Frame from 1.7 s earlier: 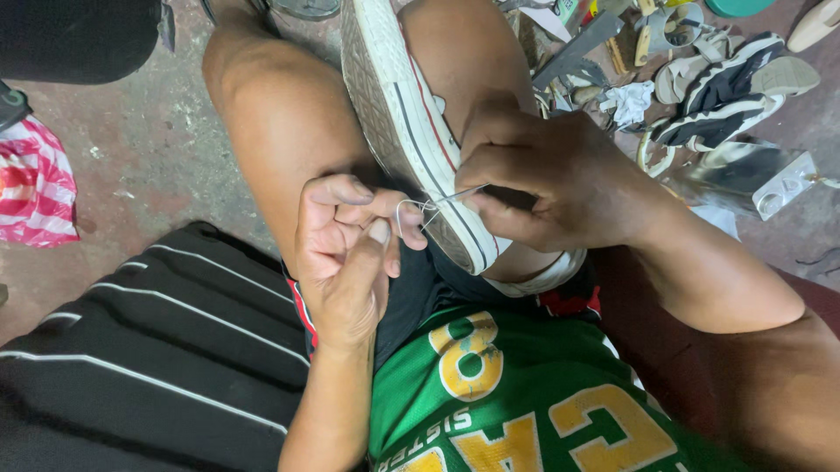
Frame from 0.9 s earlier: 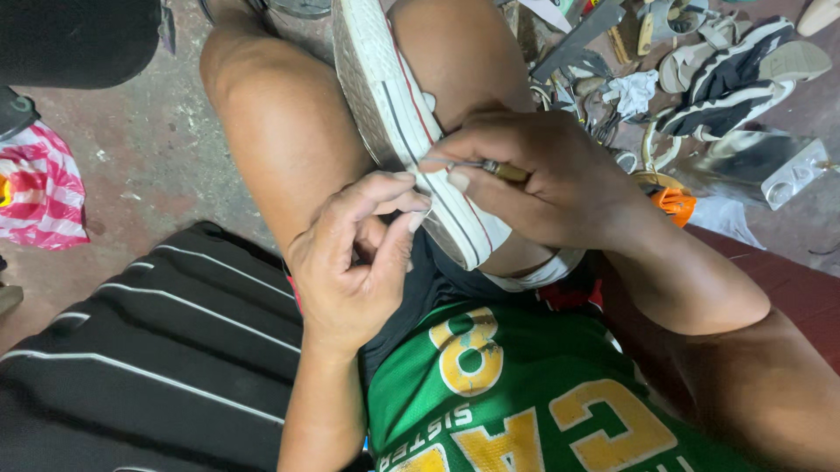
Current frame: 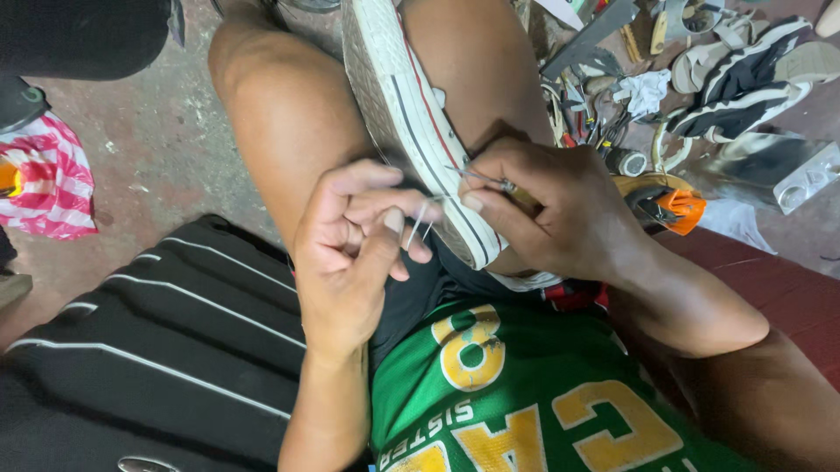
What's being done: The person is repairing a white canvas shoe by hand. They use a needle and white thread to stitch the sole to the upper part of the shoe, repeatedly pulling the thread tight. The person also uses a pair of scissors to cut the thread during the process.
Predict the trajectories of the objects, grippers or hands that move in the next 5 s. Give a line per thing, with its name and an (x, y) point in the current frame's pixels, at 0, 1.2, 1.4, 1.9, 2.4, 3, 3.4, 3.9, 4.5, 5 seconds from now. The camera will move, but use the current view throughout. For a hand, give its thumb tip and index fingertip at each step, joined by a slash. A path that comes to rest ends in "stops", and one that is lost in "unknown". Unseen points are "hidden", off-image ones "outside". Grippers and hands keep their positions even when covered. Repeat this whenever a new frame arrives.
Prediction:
wooden-handled stitching awl: (509, 190) (474, 180) (478, 167) (501, 159) (460, 212) (476, 218) (465, 218) (478, 189) (498, 182) (490, 188)
white thread: (420, 226) (424, 222) (425, 218) (429, 216) (427, 216) (428, 223) (428, 214) (429, 194) (426, 197) (400, 220)
left hand: (399, 215)/(394, 172) (407, 200)/(401, 183) (393, 203)/(401, 178) (400, 215)/(394, 154) (395, 220)/(383, 145) (398, 224)/(387, 154) (393, 225)/(390, 163) (363, 209)/(363, 181) (414, 204)/(401, 192) (367, 237)/(374, 241)
right hand: (470, 197)/(477, 182) (437, 206)/(440, 191) (431, 163)/(444, 153) (511, 150)/(504, 146) (482, 228)/(460, 202) (457, 240)/(434, 161) (430, 280)/(435, 160) (448, 224)/(442, 157) (458, 223)/(448, 151) (441, 217)/(440, 153)

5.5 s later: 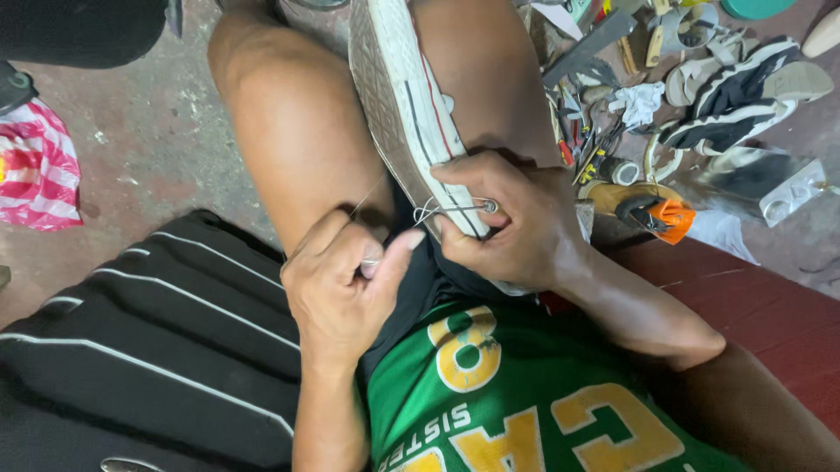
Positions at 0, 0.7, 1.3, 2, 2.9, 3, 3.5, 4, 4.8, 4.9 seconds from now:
wooden-handled stitching awl: (486, 205) (486, 201) (493, 193) (504, 182) (503, 182) (507, 185) (508, 176) (518, 160) (521, 157) (530, 158)
white thread: (417, 218) (341, 228) (423, 213) (428, 206) (429, 207) (423, 211) (419, 222) (425, 219) stops
left hand: (416, 229)/(369, 257) (264, 241)/(239, 244) (426, 216)/(404, 220) (425, 215)/(401, 236) (429, 230)/(404, 205) (438, 230)/(401, 199) (457, 218)/(380, 250) (467, 227)/(399, 240) (462, 224)/(380, 247) (456, 230)/(397, 242)
right hand: (438, 220)/(442, 165) (438, 217)/(445, 163) (526, 241)/(500, 152) (454, 200)/(474, 196) (474, 200)/(483, 205) (478, 199)/(484, 200) (479, 186)/(483, 191) (497, 179)/(502, 188) (495, 179)/(499, 188) (505, 173)/(508, 179)

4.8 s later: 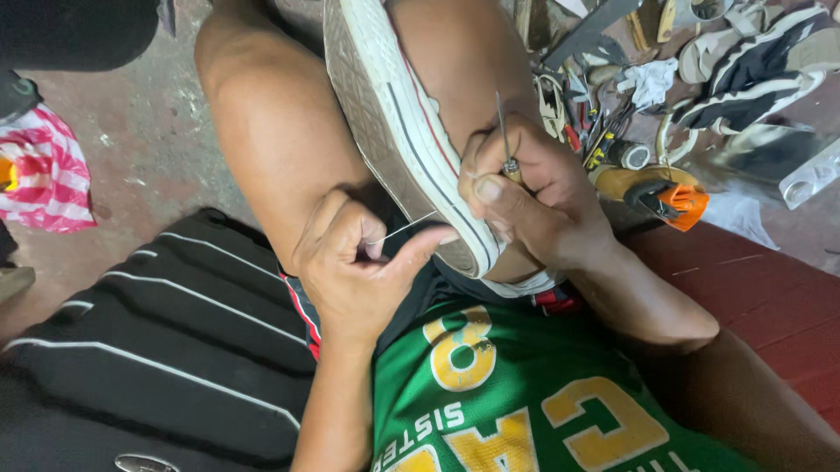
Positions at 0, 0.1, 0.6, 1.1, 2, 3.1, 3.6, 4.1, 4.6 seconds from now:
white canvas shoe: (402, 134) (405, 131) (401, 147) (388, 145) (362, 139) (424, 127) (396, 145) (386, 135) (391, 139)
wooden-handled stitching awl: (509, 164) (518, 165) (599, 111) hidden hidden hidden hidden hidden hidden
white thread: (409, 226) (411, 220) (385, 228) (362, 226) (341, 231) (416, 217) (399, 223) stops
large dark scissors: hidden hidden hidden (620, 128) (618, 129) (601, 115) (615, 111) (594, 125) (602, 216)
crumpled white cloth: (648, 81) (648, 81) (648, 81) (648, 81) (648, 81) (611, 92) (552, 99) (541, 117) (574, 140)
left hand: (453, 228)/(371, 253) (447, 235)/(388, 248) (410, 236)/(365, 249) (392, 240)/(353, 246) (375, 253)/(339, 239) (459, 234)/(393, 231) (436, 240)/(369, 240) stops
right hand: (482, 186)/(488, 194) (492, 180)/(497, 185) (607, 77)/(581, 83) (530, 107)/(528, 92) (623, 123)/(620, 123) (626, 106)/(619, 136) (687, 137)/(624, 169) (695, 142)/(584, 203) (709, 252)/(601, 269)

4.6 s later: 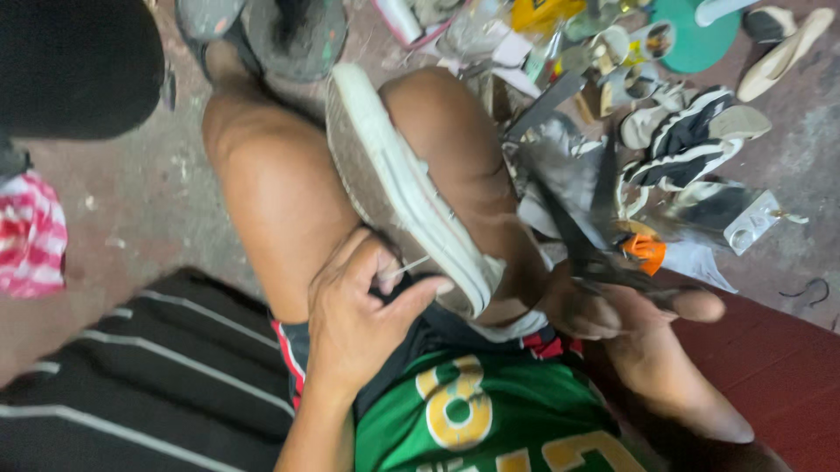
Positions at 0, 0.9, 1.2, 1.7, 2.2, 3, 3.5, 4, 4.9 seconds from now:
white canvas shoe: (404, 197) (382, 196) (381, 193) (392, 198) (427, 186) stops
white thread: (411, 265) (388, 280) (389, 279) (382, 267) (375, 239) (457, 247) (401, 247) (360, 246) hidden
large dark scissors: (593, 256) (566, 345) (551, 350) (554, 335) (546, 257) (537, 261) (531, 255) (618, 133) (674, 223)
crumpled white cloth: (562, 190) (557, 241) (552, 240) (552, 241) (556, 183) (552, 199) (549, 195) (553, 91) (498, 116)
left hand: (442, 280)/(381, 284) (436, 289)/(374, 294) (435, 289)/(373, 297) (418, 296)/(363, 299) (364, 249)/(363, 210) (439, 259)/(429, 242) (440, 277)/(438, 257) (311, 231)/(305, 229) (499, 109)/(508, 54)
right hand: (691, 285)/(597, 304) (646, 393)/(651, 400) (612, 389)/(614, 398) (620, 396)/(612, 374) (588, 346)/(590, 277) (595, 312)/(596, 278) (594, 298)/(586, 278) (653, 130)/(635, 184) (759, 198)/(663, 238)

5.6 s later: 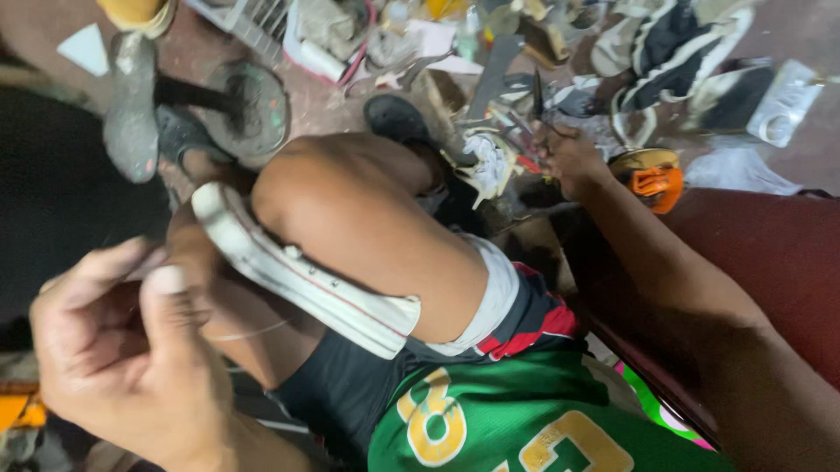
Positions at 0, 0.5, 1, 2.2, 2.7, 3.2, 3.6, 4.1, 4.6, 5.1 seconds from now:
white canvas shoe: (302, 282) (302, 282) (280, 267) (278, 222) (297, 217) (313, 228) (312, 229) (316, 223) stops
white thread: (247, 333) (258, 320) (228, 330) stops
large dark scissors: (538, 118) (528, 85) (508, 75) (519, 81) stops
left hand: (175, 253)/(142, 252) (234, 321)/(229, 326) (361, 323)/(254, 273) (367, 314)/(238, 265) (384, 319)/(258, 263) (388, 325)/(270, 258) (357, 314)/(264, 259) (356, 318)/(297, 289) (355, 318)/(297, 296) (347, 315)/(293, 298)
right hand: (547, 120)/(533, 130) (500, 96)/(518, 107) (501, 99)/(496, 89) (440, 132)/(448, 129) (436, 122)/(447, 121) (414, 125)/(430, 127) (447, 118)/(461, 112) (415, 198)/(392, 189) (388, 277)/(345, 269) (409, 290)/(344, 271)

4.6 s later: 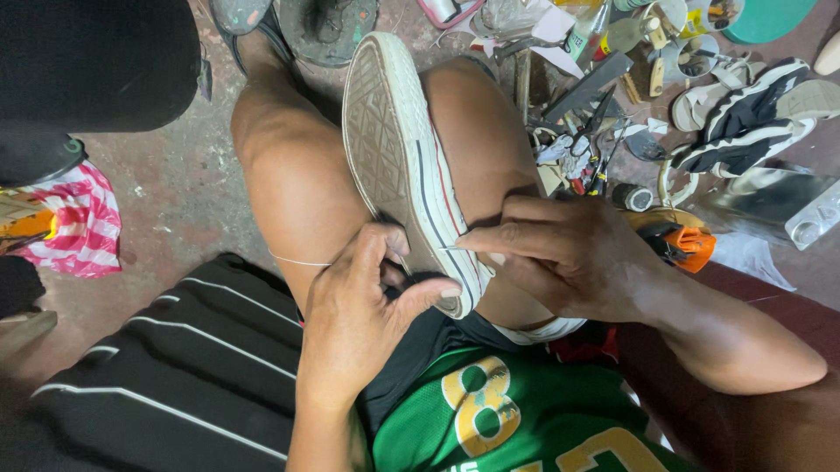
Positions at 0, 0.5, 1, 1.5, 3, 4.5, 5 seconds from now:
white canvas shoe: (407, 177) (402, 174) (400, 178) (420, 164) stops
wooden-handled stitching awl: (459, 248) (455, 240) (451, 241) (472, 231) (532, 232) (509, 241) (492, 234)
white thread: (299, 261) (299, 261) (299, 261) (342, 269) (314, 281) (333, 279) (310, 386)
left hand: (456, 288)/(395, 243) (456, 282)/(395, 244) (458, 283)/(391, 250) (353, 277)/(312, 267) (275, 306)/(286, 300) (297, 335)/(252, 289) (220, 418)/(228, 404)
right hand: (507, 258)/(466, 234) (516, 278)/(466, 236) (490, 246)/(464, 238) (478, 242)/(464, 232) (510, 240)/(502, 229) (405, 317)/(405, 310) (431, 285)/(428, 259)

